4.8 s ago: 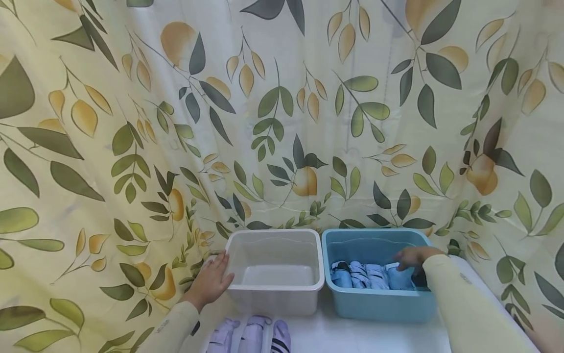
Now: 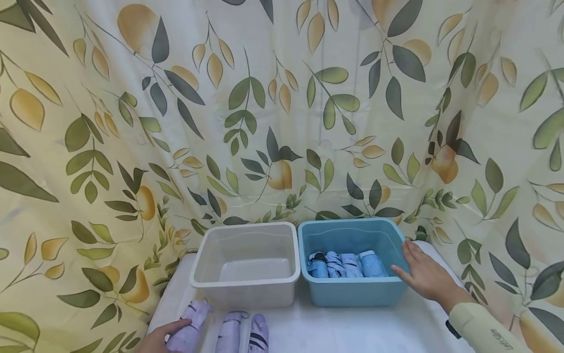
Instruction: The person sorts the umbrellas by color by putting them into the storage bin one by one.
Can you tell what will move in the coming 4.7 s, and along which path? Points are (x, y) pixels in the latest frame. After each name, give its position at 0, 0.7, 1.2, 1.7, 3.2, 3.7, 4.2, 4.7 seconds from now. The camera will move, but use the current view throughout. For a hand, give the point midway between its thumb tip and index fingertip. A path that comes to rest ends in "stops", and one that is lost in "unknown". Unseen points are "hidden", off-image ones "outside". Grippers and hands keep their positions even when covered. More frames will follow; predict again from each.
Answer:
lavender folded umbrella: (187, 329) (190, 291) (216, 255) (242, 250) (271, 269) (277, 268) stops
left hand: (200, 336) (200, 294) (227, 256) (254, 252) (275, 271) (278, 277) (286, 281) (287, 268)

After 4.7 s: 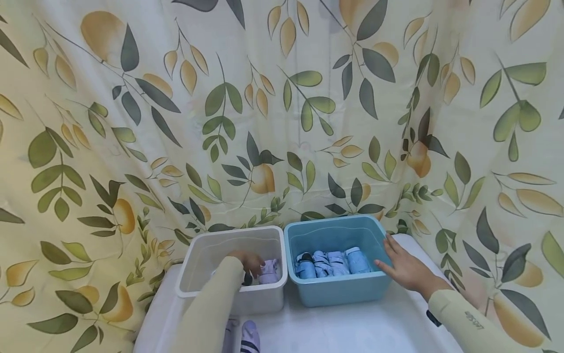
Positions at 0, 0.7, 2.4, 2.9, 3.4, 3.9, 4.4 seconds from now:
lavender umbrella with dark stripes: (231, 337) (231, 337) (218, 343) (210, 337) (201, 330) (190, 322) (195, 271)
left hand: (274, 271) (240, 269) (229, 345) unknown

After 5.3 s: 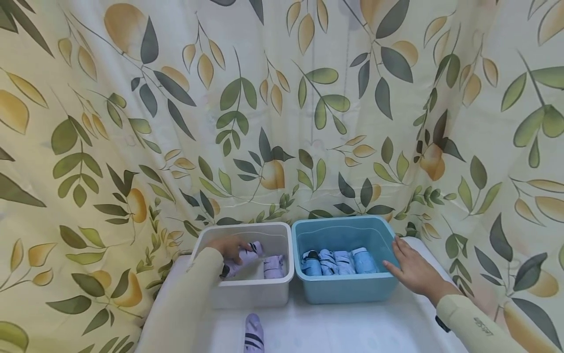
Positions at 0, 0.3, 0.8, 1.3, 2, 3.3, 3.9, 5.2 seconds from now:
lavender umbrella with dark stripes: (242, 258) (249, 264) (254, 267) stops
lavender umbrella with black stripes: (254, 335) (254, 335) (254, 335) (254, 335) (254, 335) (255, 338) (264, 337) (213, 251)
left hand: (256, 257) (259, 263) (260, 270) (266, 283) (254, 256) (267, 337) (282, 342) (235, 252)

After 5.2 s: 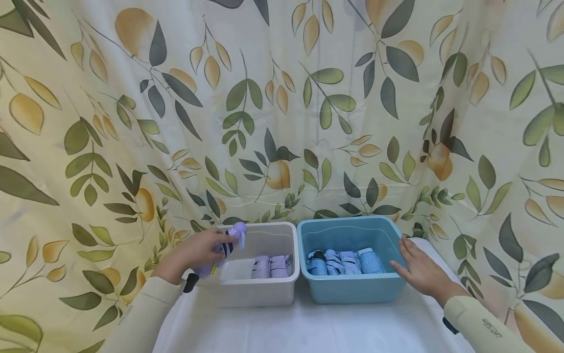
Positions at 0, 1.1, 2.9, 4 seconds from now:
lavender umbrella with black stripes: (219, 250) (241, 264) stops
left hand: (241, 251) (251, 264) (260, 265) unknown

